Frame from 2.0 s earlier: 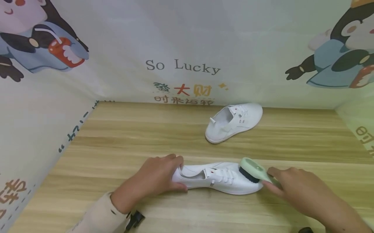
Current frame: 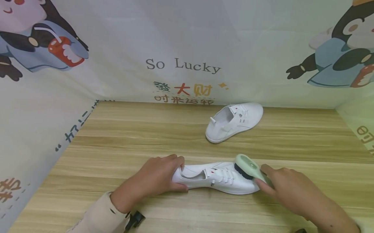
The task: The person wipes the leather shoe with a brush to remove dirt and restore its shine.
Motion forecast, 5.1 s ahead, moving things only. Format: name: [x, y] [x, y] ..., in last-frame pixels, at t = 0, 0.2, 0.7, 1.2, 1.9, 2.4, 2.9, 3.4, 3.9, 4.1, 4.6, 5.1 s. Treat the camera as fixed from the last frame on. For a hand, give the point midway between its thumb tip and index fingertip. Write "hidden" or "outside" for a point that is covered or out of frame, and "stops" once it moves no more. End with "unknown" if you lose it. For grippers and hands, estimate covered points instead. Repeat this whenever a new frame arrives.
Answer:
white leather lace-up shoe: [216, 177] [216, 177] [216, 178] [216, 177] [216, 177] [216, 178] [215, 174] [212, 162] [211, 162] [211, 163] [210, 161] [214, 167]
light green shoe brush: [254, 170] [254, 170] [254, 170] [254, 172] [256, 171] [255, 169] [254, 165] [254, 158] [254, 157] [254, 158] [252, 160] [251, 161]
left hand: [179, 177] [179, 177] [180, 177] [179, 177] [180, 177] [180, 176] [178, 175] [177, 168] [173, 150] [174, 151] [178, 164] [185, 168]
right hand: [250, 177] [250, 177] [249, 176] [250, 177] [251, 177] [250, 173] [249, 168] [248, 161] [248, 160] [247, 160] stops

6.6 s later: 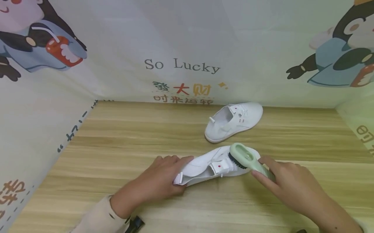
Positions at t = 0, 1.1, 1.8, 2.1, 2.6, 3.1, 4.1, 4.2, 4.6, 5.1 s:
white leather lace-up shoe: [215, 164] [215, 163] [214, 166] [212, 168] [213, 169] [212, 169] [209, 169] stops
light green shoe brush: [251, 161] [250, 160] [247, 162] [242, 169] [247, 169] [241, 171] [235, 171] stops
left hand: [185, 169] [183, 165] [184, 154] [182, 153] stops
right hand: [245, 164] [245, 164] [244, 164] [239, 168] [244, 168] [245, 169] [235, 170] [240, 171] [240, 172] [237, 173]

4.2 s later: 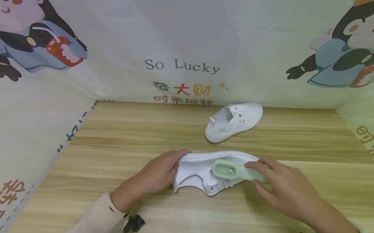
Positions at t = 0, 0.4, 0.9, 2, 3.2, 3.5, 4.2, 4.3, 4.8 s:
light green shoe brush: [236, 171] [236, 171] [234, 173] [233, 174] [238, 172] [245, 170] [256, 165] [257, 165] [257, 168]
right hand: [240, 171] [241, 172] [237, 173] [236, 174] [240, 171] [248, 169] [257, 163] [259, 164] [255, 167]

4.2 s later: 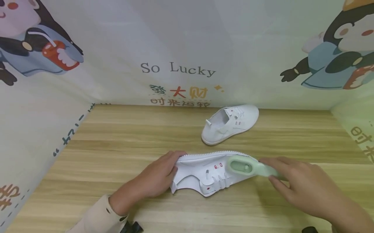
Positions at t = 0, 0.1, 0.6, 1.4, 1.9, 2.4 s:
white leather lace-up shoe: [210, 170] [211, 170] [210, 172] [158, 168] [156, 144] [167, 136]
left hand: [179, 156] [179, 156] [178, 157] [128, 157] [126, 148] [142, 142]
right hand: [253, 165] [255, 165] [250, 169] [245, 166] [246, 173] [247, 177]

